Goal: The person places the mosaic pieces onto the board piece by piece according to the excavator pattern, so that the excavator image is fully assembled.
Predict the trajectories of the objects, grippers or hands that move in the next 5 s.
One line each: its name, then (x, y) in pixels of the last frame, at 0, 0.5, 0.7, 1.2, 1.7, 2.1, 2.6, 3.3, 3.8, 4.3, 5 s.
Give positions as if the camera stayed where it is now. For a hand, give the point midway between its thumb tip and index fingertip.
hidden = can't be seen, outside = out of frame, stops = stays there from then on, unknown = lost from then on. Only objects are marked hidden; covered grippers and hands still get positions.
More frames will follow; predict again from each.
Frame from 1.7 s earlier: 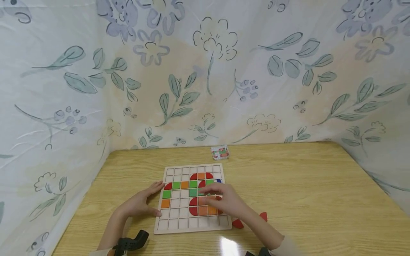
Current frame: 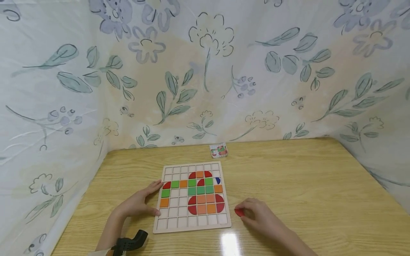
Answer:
red quarter-circle mosaic piece: (240, 212) (220, 207) (211, 203) (179, 209) (164, 213) stops
red quarter-circle mosaic piece: (262, 214) (262, 214) (262, 214) (262, 214) (262, 214) (262, 214) (262, 214) (262, 214) (262, 214) (262, 214) (249, 202)
right hand: (239, 215) (220, 209) (210, 206) (177, 212) (162, 217) (161, 216) (162, 216) (168, 212) (219, 202) (257, 211) (246, 200)

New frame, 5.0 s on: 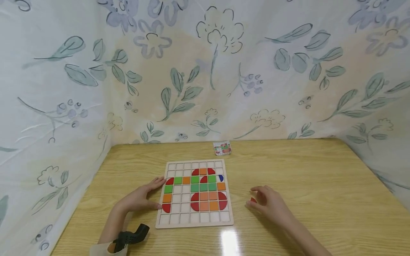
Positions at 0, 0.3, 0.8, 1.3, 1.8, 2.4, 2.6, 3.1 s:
red quarter-circle mosaic piece: (254, 201) (254, 204) (251, 206) (248, 208) (211, 203) (174, 209) stops
right hand: (250, 200) (256, 204) (253, 207) (248, 209) (211, 205) (174, 211) stops

